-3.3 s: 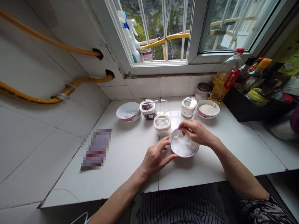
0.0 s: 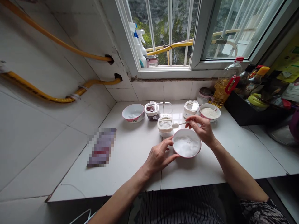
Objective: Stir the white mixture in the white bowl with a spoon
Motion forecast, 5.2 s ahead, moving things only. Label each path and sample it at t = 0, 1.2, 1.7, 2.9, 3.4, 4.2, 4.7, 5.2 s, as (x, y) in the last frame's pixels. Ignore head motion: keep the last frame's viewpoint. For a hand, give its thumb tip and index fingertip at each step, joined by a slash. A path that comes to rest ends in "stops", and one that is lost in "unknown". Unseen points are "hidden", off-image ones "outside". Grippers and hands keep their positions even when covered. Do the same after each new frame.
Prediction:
small white plastic spoon: (181, 124) (181, 125) (176, 122) (181, 136) (177, 119) (184, 133) (181, 136) (179, 141)
right hand: (188, 121)/(184, 122) (187, 121)/(184, 122) (185, 123)/(181, 123) (185, 127)/(184, 129) (185, 120)/(181, 120) (187, 128)/(183, 130) (186, 130)/(182, 134) (184, 133)/(181, 137)

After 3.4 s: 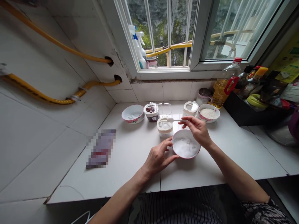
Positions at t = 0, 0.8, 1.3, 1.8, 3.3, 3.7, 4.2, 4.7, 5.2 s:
small white plastic spoon: (176, 120) (183, 133) (180, 137) (179, 142) (185, 130) (183, 136) (182, 137) (181, 134) (178, 135)
right hand: (184, 120)/(180, 120) (186, 129)/(183, 131) (186, 130)/(181, 134) (184, 134)/(180, 138) (191, 124)/(187, 127) (186, 131)/(184, 134) (185, 131)/(182, 134) (183, 132)/(178, 133) (180, 131)/(177, 133)

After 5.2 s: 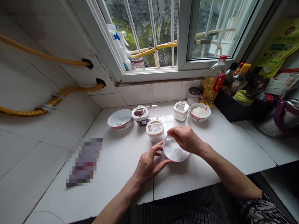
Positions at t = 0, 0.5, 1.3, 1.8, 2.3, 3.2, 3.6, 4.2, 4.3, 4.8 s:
small white plastic spoon: (169, 138) (167, 147) (171, 139) (176, 145) (172, 150) (184, 152) (179, 146) (179, 149) (178, 143) (184, 140)
right hand: (171, 134)/(168, 136) (170, 140)/(165, 144) (174, 132)/(169, 135) (178, 137)/(176, 139) (174, 146)/(172, 149) (182, 146)/(182, 149) (180, 138)/(180, 142) (177, 139)/(179, 143) (177, 137)/(178, 140) (184, 135)/(185, 138)

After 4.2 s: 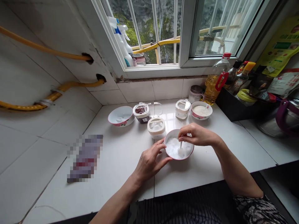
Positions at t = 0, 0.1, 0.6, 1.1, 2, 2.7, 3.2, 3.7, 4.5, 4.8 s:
small white plastic spoon: (181, 147) (179, 141) (186, 138) (184, 146) (180, 145) (179, 144) (177, 140) (176, 143) (177, 139) (174, 143)
right hand: (179, 137)/(180, 141) (179, 135)/(180, 138) (186, 134)/(186, 136) (181, 140)/(182, 143) (176, 137)/(177, 141) (176, 137)/(177, 140) (177, 129)/(181, 134) (176, 132)/(183, 138) (178, 127)/(188, 133) (175, 133)/(184, 139)

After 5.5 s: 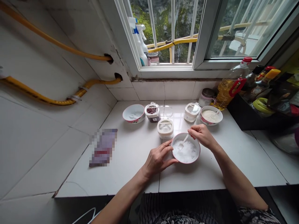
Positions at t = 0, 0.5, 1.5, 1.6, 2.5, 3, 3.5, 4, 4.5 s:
small white plastic spoon: (184, 141) (178, 124) (180, 143) (180, 143) (184, 139) (181, 140) (180, 142) (183, 140) (180, 124)
right hand: (188, 130)/(195, 138) (187, 119)/(187, 127) (185, 136)/(195, 141) (184, 136)/(195, 141) (190, 131)/(198, 136) (187, 134)/(195, 138) (184, 135)/(194, 139) (187, 132)/(193, 139) (187, 120)/(189, 129)

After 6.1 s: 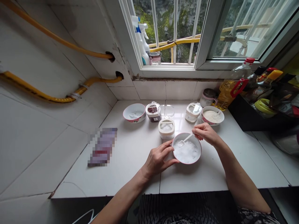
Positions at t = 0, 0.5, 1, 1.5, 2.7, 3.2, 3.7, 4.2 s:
small white plastic spoon: (186, 139) (185, 138) (176, 129) (185, 136) (186, 136) (175, 127) (188, 136) (184, 140)
right hand: (192, 131)/(198, 138) (191, 130)/(198, 137) (182, 128)/(183, 133) (192, 129)/(199, 137) (192, 129)/(201, 136) (184, 125)/(185, 132) (193, 128)/(203, 136) (187, 131)/(196, 138)

